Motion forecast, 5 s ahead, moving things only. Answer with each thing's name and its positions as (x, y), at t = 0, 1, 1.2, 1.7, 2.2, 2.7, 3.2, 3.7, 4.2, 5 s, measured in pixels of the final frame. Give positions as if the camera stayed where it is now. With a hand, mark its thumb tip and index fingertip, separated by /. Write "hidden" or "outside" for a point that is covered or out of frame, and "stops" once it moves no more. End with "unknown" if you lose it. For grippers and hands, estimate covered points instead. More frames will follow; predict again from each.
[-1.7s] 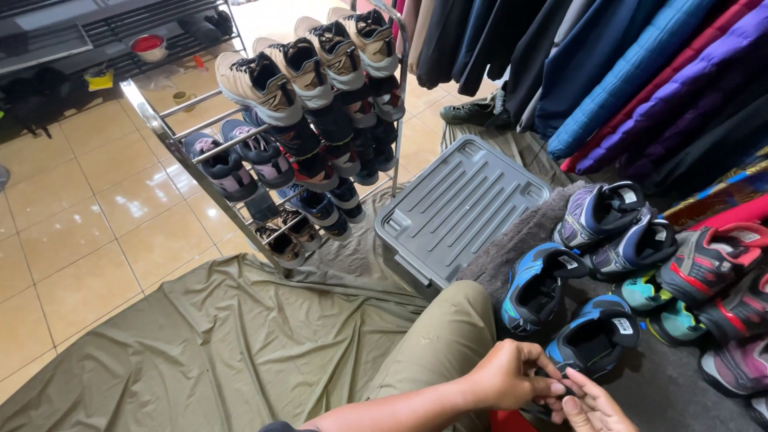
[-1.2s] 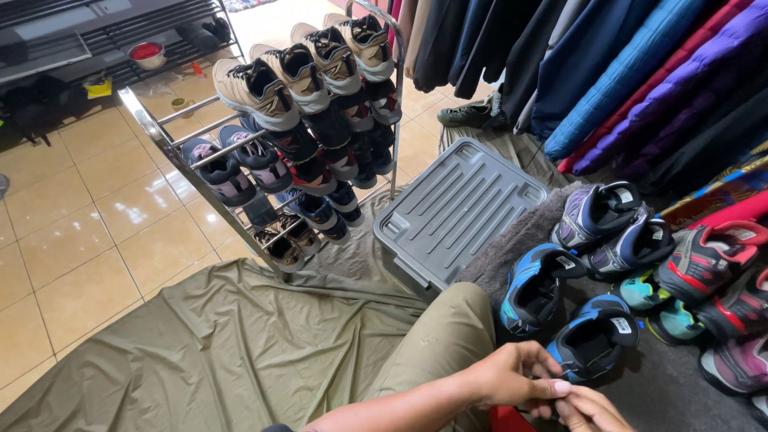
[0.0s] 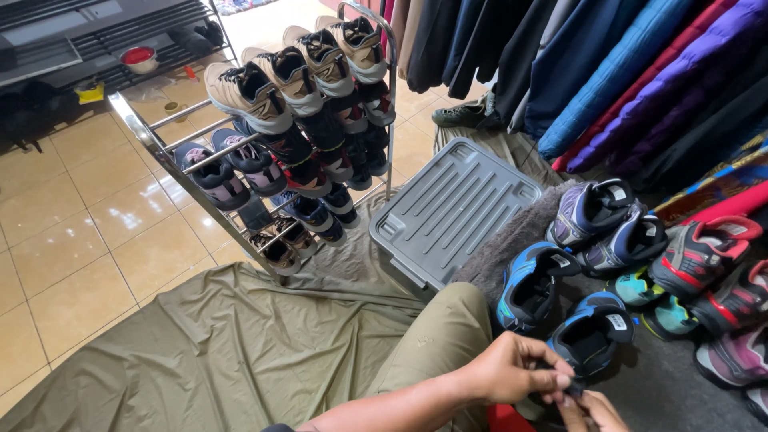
black coiled shoelace: (572, 388) (556, 382) (544, 396) (574, 406) (571, 396) (562, 395) (582, 400) (574, 379) (586, 417) (590, 394)
left hand: (561, 380)/(566, 378) (553, 375)/(554, 371) (553, 375)/(558, 370) (566, 400)/(584, 399) (563, 405)/(578, 395) (551, 404)/(559, 397) (569, 407)/(579, 397) (556, 385)/(562, 371) (575, 414)/(593, 411) (567, 394)/(574, 383)
right hand: (564, 403)/(560, 397) (547, 410)/(543, 396) (542, 425)/(530, 431) (557, 399)/(557, 411) (567, 404)/(563, 391) (592, 415)/(583, 420) (565, 411)/(565, 379) (562, 411)/(559, 417) (582, 394)/(573, 398) (581, 404)/(573, 396)

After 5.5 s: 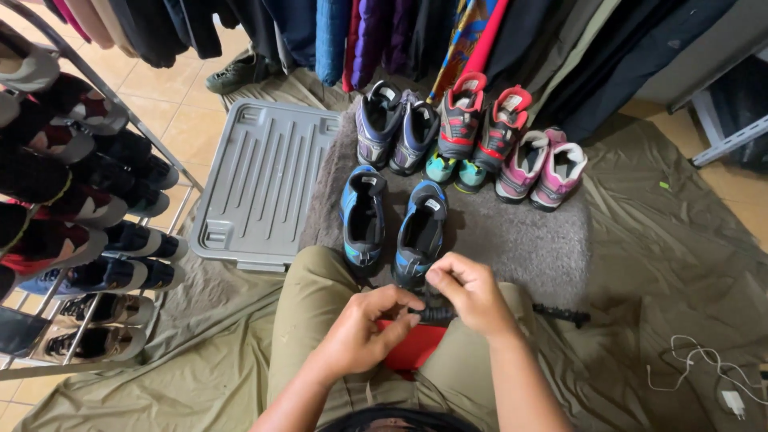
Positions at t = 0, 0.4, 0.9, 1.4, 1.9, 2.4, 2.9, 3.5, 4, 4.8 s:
black coiled shoelace: (432, 314) (427, 292) (417, 287) (432, 310) (419, 287) (417, 296) (420, 293) (425, 318) (413, 311) (407, 290)
left hand: (410, 324)/(418, 311) (409, 304)/(416, 290) (401, 296)/(403, 287) (410, 317)/(422, 306) (403, 299)/(404, 290) (400, 306)/(407, 297) (399, 304)/(409, 292) (399, 324)/(412, 315) (394, 311)/(406, 302) (396, 304)/(399, 282)
right hand: (432, 277)/(429, 282) (421, 307)/(415, 285) (414, 326)/(415, 331) (421, 312)/(407, 292) (415, 302)/(410, 294) (440, 294)/(436, 304) (421, 309)/(401, 274) (437, 276)/(430, 283) (411, 334)/(400, 292) (411, 312)/(405, 315)

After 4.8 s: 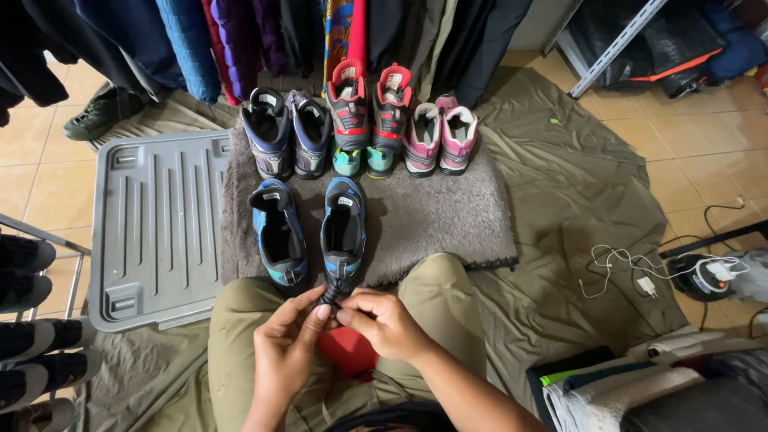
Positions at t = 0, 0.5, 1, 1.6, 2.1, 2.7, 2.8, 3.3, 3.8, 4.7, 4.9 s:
black coiled shoelace: (334, 296) (361, 333) (337, 298) (338, 295) (339, 317) (346, 335) (354, 332) (346, 273) hidden hidden hidden
blue and black shoe: (278, 234) (278, 234) (278, 234) (278, 234) (278, 234) (278, 234) (278, 234) (278, 234) (278, 227) (304, 236) (300, 236)
left hand: (326, 314)/(324, 291) (351, 349)/(358, 332) (335, 317)/(332, 296) (342, 313)/(336, 296) (340, 332)/(338, 318) (343, 337)/(343, 340) (344, 336)/(342, 340) (329, 322)/(328, 318) (310, 285)/(274, 245) (338, 296)/(319, 271) (335, 295)/(318, 272)
right hand: (342, 317)/(337, 322) (355, 305)/(355, 306) (341, 316)/(359, 310) (350, 303)/(339, 281) (351, 320)/(346, 318) (349, 336)/(343, 315) (348, 348)/(335, 326) (351, 280)/(349, 272) (331, 276)/(347, 244) (348, 282)/(338, 258) (348, 279)/(340, 254)

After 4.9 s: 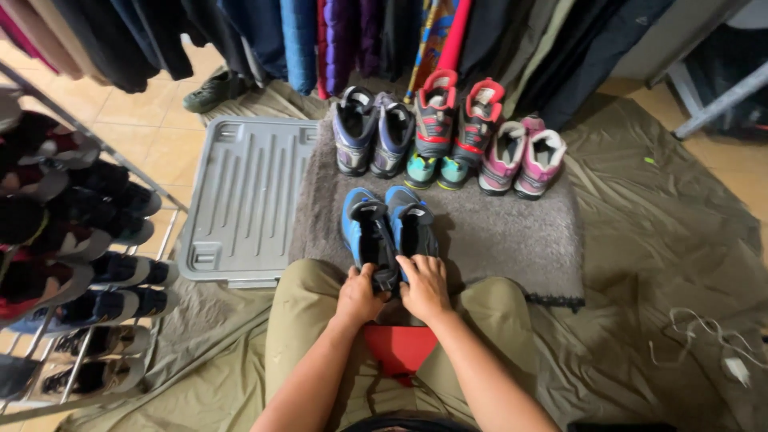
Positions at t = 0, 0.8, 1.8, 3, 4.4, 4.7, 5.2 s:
blue and black shoe: (367, 233) (366, 235) (370, 230) (530, 109) (530, 120) stops
blue and black shoe: (412, 228) (410, 227) (411, 227) (571, 113) (576, 118) stops
left hand: (387, 297)/(375, 271) (387, 298)/(372, 273) (379, 294)/(368, 262) (381, 302)/(386, 291) (385, 306)/(385, 297) stops
right hand: (401, 284)/(399, 258) (404, 285)/(400, 256) (378, 290)/(384, 276) (524, 159)/(537, 148) (535, 181)/(535, 164) (529, 184)/(532, 152) (536, 176)/(540, 146)

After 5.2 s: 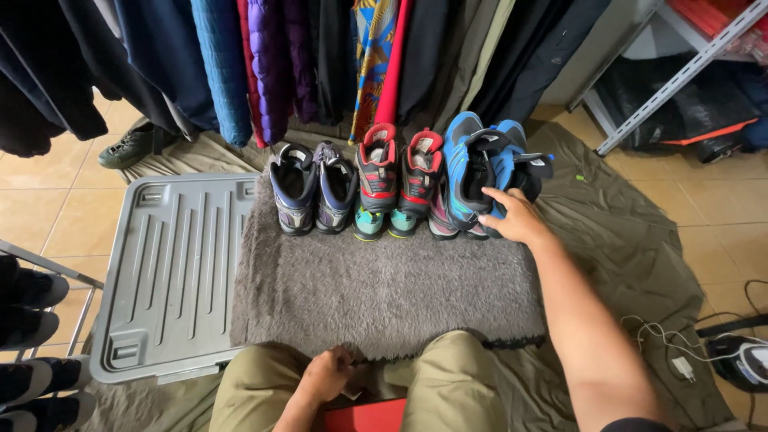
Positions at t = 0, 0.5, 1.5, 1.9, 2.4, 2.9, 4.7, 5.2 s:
blue and black shoe: (472, 168) (477, 172) (337, 311) (334, 316) (244, 294) (94, 225) (223, 227) (223, 227)
blue and black shoe: (515, 164) (522, 171) (382, 292) (386, 304) (307, 282) (167, 219) (254, 227) (254, 227)
left hand: (345, 373)/(345, 367) (348, 370)/(350, 367) (363, 364)/(361, 331) (370, 335)/(337, 324) (244, 323)/(213, 295) (104, 236)/(90, 220) outside outside
right hand: (485, 221)/(485, 190) (484, 196)/(506, 198) (373, 354)/(370, 352) (403, 329)/(400, 318) (389, 308)/(399, 289) (368, 348)/(383, 317) unknown

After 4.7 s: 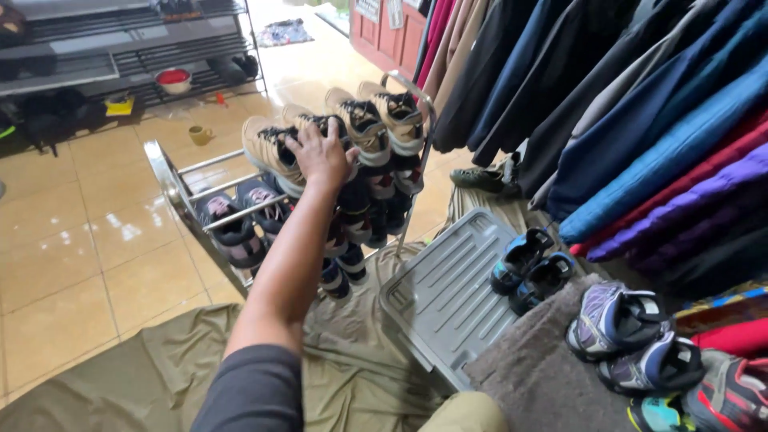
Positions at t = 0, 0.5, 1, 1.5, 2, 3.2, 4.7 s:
beige sneaker: (271, 152) (270, 144) (400, 234) outside outside (591, 412) (591, 412)
beige sneaker: (314, 134) (320, 127) (466, 236) outside outside outside outside
left hand: (356, 152)/(330, 120) (347, 145)/(322, 136) (473, 297)/(445, 280) outside outside outside (541, 411)/outside

